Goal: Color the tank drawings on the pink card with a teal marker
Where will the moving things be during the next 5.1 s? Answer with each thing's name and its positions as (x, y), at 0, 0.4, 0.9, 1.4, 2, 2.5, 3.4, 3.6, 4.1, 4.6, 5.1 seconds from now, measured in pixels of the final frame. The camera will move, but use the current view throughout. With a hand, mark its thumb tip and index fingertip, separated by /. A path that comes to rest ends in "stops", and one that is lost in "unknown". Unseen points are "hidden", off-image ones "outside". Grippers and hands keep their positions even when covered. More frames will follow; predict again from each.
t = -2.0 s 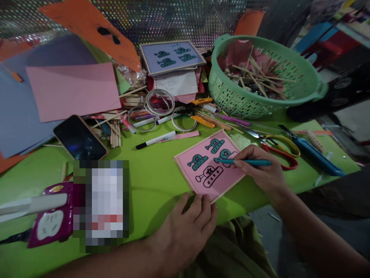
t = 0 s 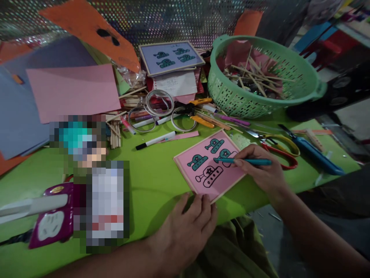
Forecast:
teal marker: (247, 161) (247, 162) (248, 162) (248, 162) (249, 161) (249, 161) (250, 162) (260, 157) (258, 164) (255, 165) (255, 164)
right hand: (230, 159)/(237, 161) (231, 160)/(236, 161) (231, 160)/(237, 161) (230, 160)/(238, 161) (232, 158)/(239, 161) (232, 159)/(239, 161) (235, 160)/(241, 162) (248, 152)/(251, 155) (244, 162)/(249, 163) (242, 163)/(247, 164) (241, 163)/(246, 164)

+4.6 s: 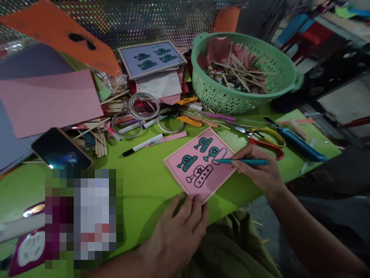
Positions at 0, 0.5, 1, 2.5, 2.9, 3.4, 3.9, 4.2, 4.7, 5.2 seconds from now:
teal marker: (242, 161) (242, 161) (244, 160) (251, 153) (251, 152) (249, 154) stops
right hand: (229, 161)/(235, 161) (229, 161)/(235, 161) (228, 159)/(236, 160) (238, 149)/(244, 153) (237, 148)/(243, 153) (236, 150)/(242, 155) (232, 154)/(239, 158) (232, 154)/(239, 158) (232, 155)/(239, 158) (235, 152)/(240, 156)

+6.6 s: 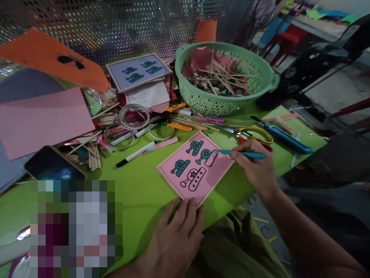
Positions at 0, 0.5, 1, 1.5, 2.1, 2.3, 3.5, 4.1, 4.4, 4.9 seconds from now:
teal marker: (241, 154) (242, 155) (242, 157) (241, 159) (238, 164) (237, 165) (232, 164) (233, 164) (234, 163) (236, 160)
right hand: (229, 151)/(235, 154) (231, 152)/(237, 155) (229, 153)/(235, 158) (226, 156)/(234, 161) (224, 163)/(231, 165) (223, 164)/(231, 166) (220, 166)/(224, 166) (220, 165)/(226, 165) (219, 163)/(228, 163) (221, 159)/(229, 160)

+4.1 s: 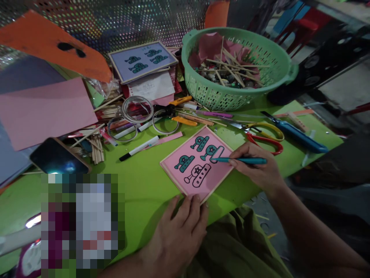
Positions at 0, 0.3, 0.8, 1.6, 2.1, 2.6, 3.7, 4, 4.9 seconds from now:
teal marker: (240, 161) (241, 159) (243, 157) (246, 152) (249, 151) (250, 152) (248, 158) (247, 159) (244, 163)
right hand: (226, 161)/(232, 161) (225, 159)/(234, 160) (227, 155)/(235, 157) (233, 148)/(239, 153) (235, 147)/(242, 151) (237, 148)/(243, 152) (235, 154)/(241, 158) (232, 156)/(239, 160) (228, 162)/(235, 164)

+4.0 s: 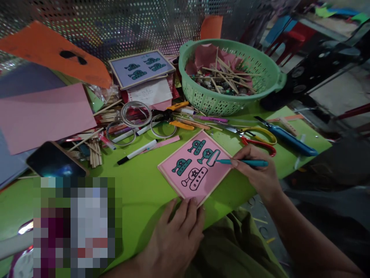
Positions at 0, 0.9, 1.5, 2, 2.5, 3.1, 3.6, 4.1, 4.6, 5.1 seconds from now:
right hand: (228, 159)/(235, 163) (224, 166)/(230, 168) (222, 167)/(227, 167) (222, 164)/(230, 165) (225, 158)/(232, 161) (230, 154)/(235, 158) (231, 152)/(237, 155) (233, 153)/(238, 156) (230, 156)/(237, 160) (227, 160)/(235, 163)

